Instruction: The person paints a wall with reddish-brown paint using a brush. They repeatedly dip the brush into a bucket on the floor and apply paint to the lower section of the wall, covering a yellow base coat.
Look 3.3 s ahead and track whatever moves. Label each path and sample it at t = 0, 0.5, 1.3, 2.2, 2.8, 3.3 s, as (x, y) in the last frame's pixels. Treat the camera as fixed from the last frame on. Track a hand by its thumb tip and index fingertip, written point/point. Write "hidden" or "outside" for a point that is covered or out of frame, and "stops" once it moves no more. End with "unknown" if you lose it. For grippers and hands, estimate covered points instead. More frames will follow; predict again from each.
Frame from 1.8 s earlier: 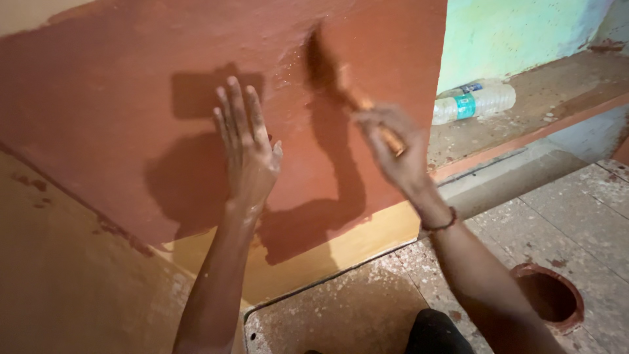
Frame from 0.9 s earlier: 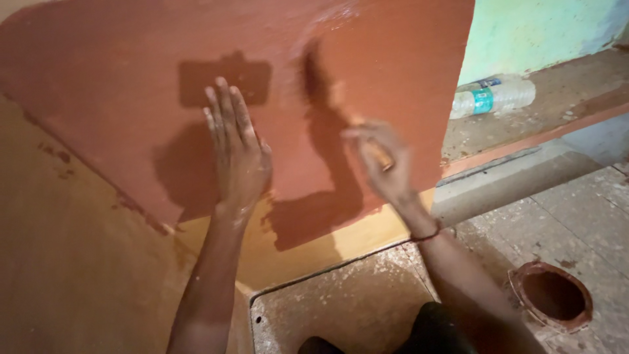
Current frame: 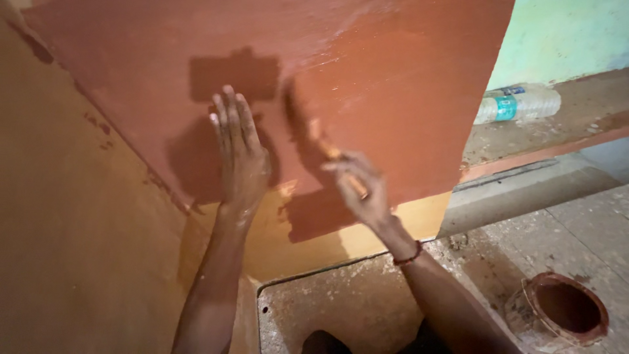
wooden-handled paintbrush: (320, 141) (421, 129) (387, 155) (371, 94) (287, 94) (410, 40)
left hand: (239, 137)/(237, 94) (253, 137)/(234, 102) (240, 158)/(224, 114) (215, 154)/(197, 110) (217, 155)/(198, 107) (226, 155)/(208, 108)
right hand: (341, 175)/(331, 170) (413, 160)/(409, 152) (392, 178)/(385, 172) (375, 120)/(368, 112) (313, 112)/(299, 111) (412, 72)/(406, 66)

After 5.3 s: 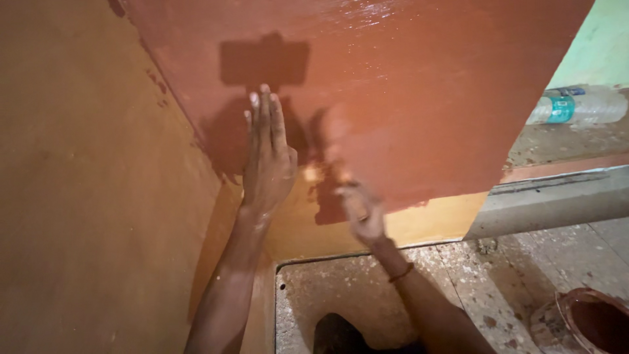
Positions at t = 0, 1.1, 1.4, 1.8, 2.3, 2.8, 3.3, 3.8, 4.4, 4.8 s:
wooden-handled paintbrush: (340, 167) (370, 167) (498, 146) (389, 156) (524, 117) (484, 106) (424, 106) outside (439, 80) (619, 82)
left hand: (275, 145)/(270, 98) (292, 145)/(289, 96) (304, 137)/(301, 93) (318, 135)/(315, 87) (326, 132)/(318, 85) (328, 124)/(320, 76) (335, 123)/(330, 74) (334, 119)/(329, 72) (349, 113)/(348, 61) (371, 115)/(370, 63)
right hand: (356, 198)/(349, 180) (388, 189)/(380, 185) (488, 169)/(485, 164) (409, 182)/(403, 178) (515, 142)/(513, 135) (494, 129)/(487, 124) (447, 135)/(439, 132) outside/(628, 77) (465, 111)/(454, 105) (608, 107)/(602, 98)

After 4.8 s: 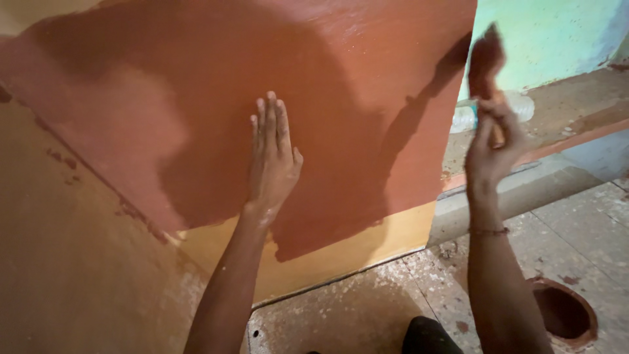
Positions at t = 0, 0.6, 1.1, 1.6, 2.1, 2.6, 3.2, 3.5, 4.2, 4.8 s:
wooden-handled paintbrush: (488, 90) (449, 117) (381, 153) (484, 133) (360, 179) (448, 143) (450, 148) (414, 135) (434, 110) (440, 80)
left hand: (293, 147)/(276, 101) (293, 139)/(277, 93) (279, 139)/(274, 94) (282, 150)/(264, 106) (266, 150)/(262, 106) (279, 155)/(265, 111) (275, 157)/(256, 114) (273, 157)/(254, 113) (263, 153)/(247, 108) (254, 153)/(235, 108)
right hand: (486, 111)/(480, 105) (458, 139)/(452, 133) (404, 180)/(396, 176) (476, 156)/(474, 151) (388, 199)/(380, 197) (444, 165)/(441, 160) (453, 167)/(449, 160) (420, 155)/(415, 150) (438, 127)/(431, 123) (457, 103)/(448, 94)

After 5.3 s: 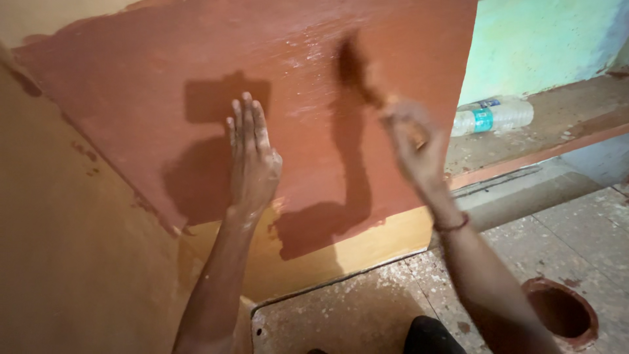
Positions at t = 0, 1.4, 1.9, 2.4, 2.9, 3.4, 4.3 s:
wooden-handled paintbrush: (378, 96) (422, 160) (578, 245) (558, 284) (588, 306) (626, 316) (506, 207)
left hand: (261, 147)/(251, 102) (274, 163)/(265, 122) (419, 240)/(407, 200) (497, 334)/(503, 298) outside/(501, 330) outside/(498, 328) (291, 253)/(265, 225)
right hand: (391, 122)/(386, 117) (436, 176)/(430, 167) (606, 245)/(598, 243) (567, 285)/(560, 280) (589, 309)/(592, 304) outside (537, 237)/(515, 227)

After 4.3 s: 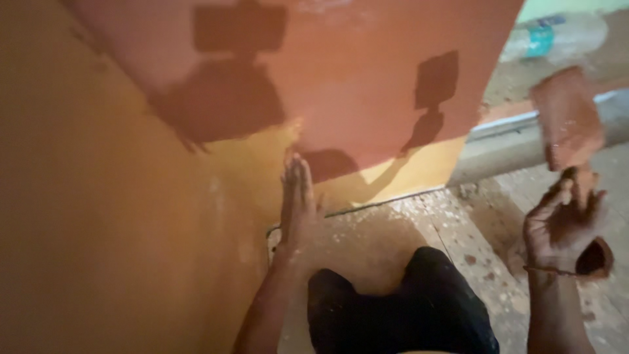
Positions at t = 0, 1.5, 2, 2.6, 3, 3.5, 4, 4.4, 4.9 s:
wooden-handled paintbrush: (576, 157) (214, 115) (211, 121) (201, 142) (237, 155) (284, 137) (285, 139) (227, 126) (300, 106)
left hand: (325, 191)/(300, 161) (195, 187)/(118, 175) (198, 189)/(120, 174) (197, 189)/(114, 175) (199, 192)/(116, 179) (201, 191)/(121, 177) (202, 192)/(118, 178) (197, 192)/(111, 176) (197, 193)/(112, 179)
right hand: (606, 193)/(582, 180) (225, 131)/(225, 120) (225, 135)/(222, 126) (217, 157)/(219, 149) (243, 166)/(244, 164) (294, 149)/(295, 145) (281, 162)/(283, 156) (237, 147)/(237, 142) (295, 128)/(297, 129)

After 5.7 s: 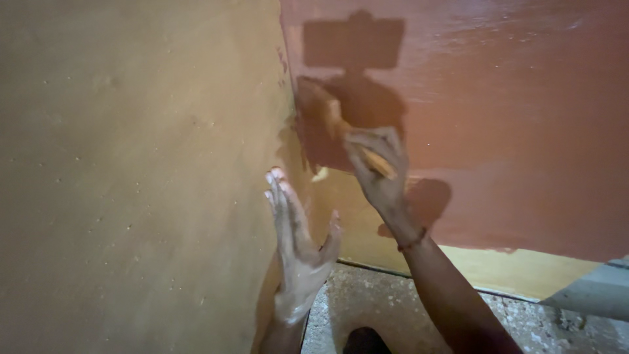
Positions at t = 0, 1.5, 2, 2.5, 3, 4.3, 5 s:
wooden-handled paintbrush: (342, 130) (379, 128) (359, 94) (342, 86) (334, 116) (536, 206) (530, 245)
left hand: (331, 216)/(279, 184) (340, 224)/(290, 188) (335, 223)/(284, 193) (336, 225)/(281, 194) (340, 224)/(284, 192) (342, 173)/(328, 128) (397, 191)/(391, 146)
right hand: (351, 151)/(352, 141) (362, 159)/(360, 145) (362, 120)/(353, 116) (346, 124)/(338, 116) (343, 138)/(336, 132) (499, 218)/(494, 221) (529, 260)/(530, 255)

